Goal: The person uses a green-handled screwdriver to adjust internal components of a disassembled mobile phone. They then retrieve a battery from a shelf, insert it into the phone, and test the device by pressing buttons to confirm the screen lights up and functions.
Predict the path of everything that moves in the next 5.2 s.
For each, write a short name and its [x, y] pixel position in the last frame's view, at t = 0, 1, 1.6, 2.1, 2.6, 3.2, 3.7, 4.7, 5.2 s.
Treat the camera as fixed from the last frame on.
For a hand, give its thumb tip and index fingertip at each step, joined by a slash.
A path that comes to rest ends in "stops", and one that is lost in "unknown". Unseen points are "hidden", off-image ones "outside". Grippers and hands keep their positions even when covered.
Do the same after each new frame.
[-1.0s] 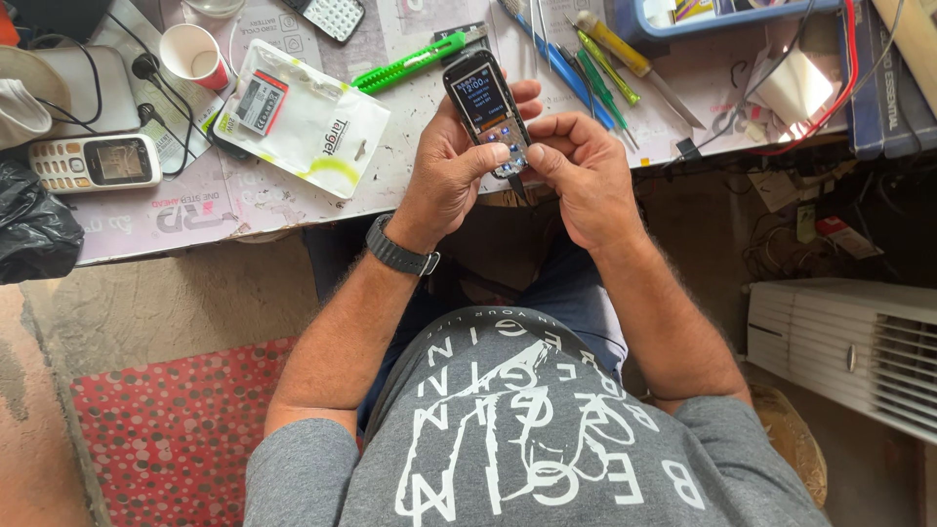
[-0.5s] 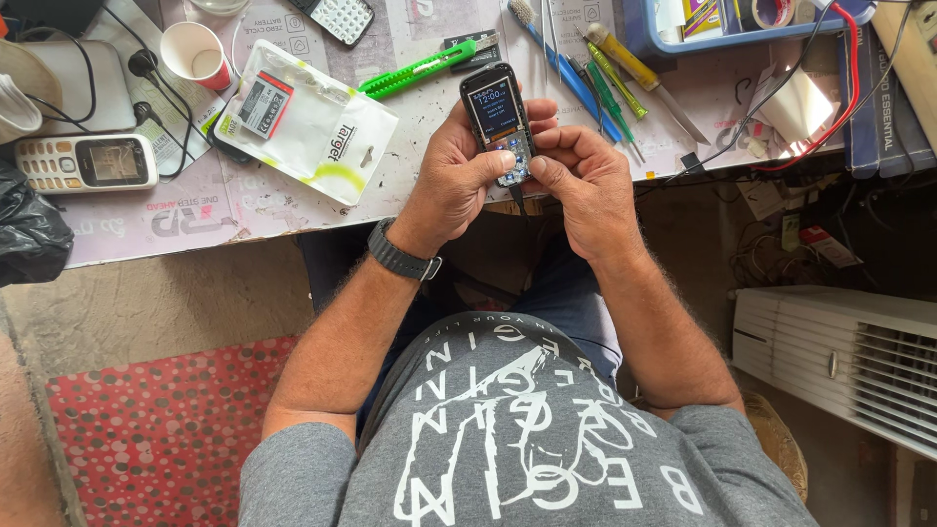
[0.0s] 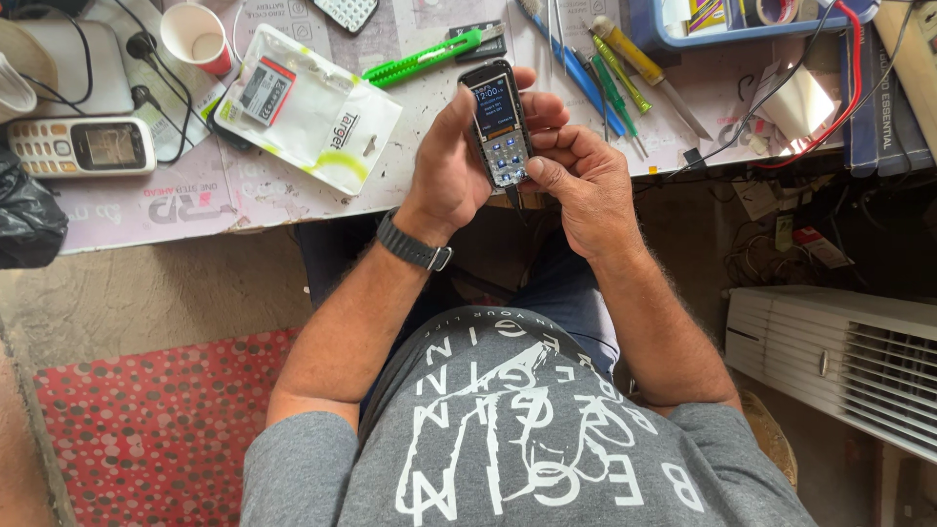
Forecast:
black keypad mobile phone: [499, 124] [473, 129] [481, 126] [481, 120] [472, 125] [482, 119] stops
black charging cable: [514, 198] [527, 196] [531, 197] [529, 188] [531, 195] [523, 186] [523, 189] [524, 190] [532, 191]
left hand: [463, 99]/[527, 79] [406, 80]/[481, 106] [419, 71]/[494, 82] [416, 68]/[488, 76] [404, 78]/[471, 97] [410, 67]/[496, 78] [425, 68]/[517, 85] [421, 74]/[512, 82] [421, 72]/[510, 80]
right hand: [533, 159]/[534, 139] [502, 184]/[521, 176] [508, 185]/[523, 177] [512, 177]/[527, 173] [507, 185]/[524, 176] [520, 189]/[549, 165] [515, 187]/[544, 161] [509, 189]/[536, 177] [516, 188]/[533, 182]

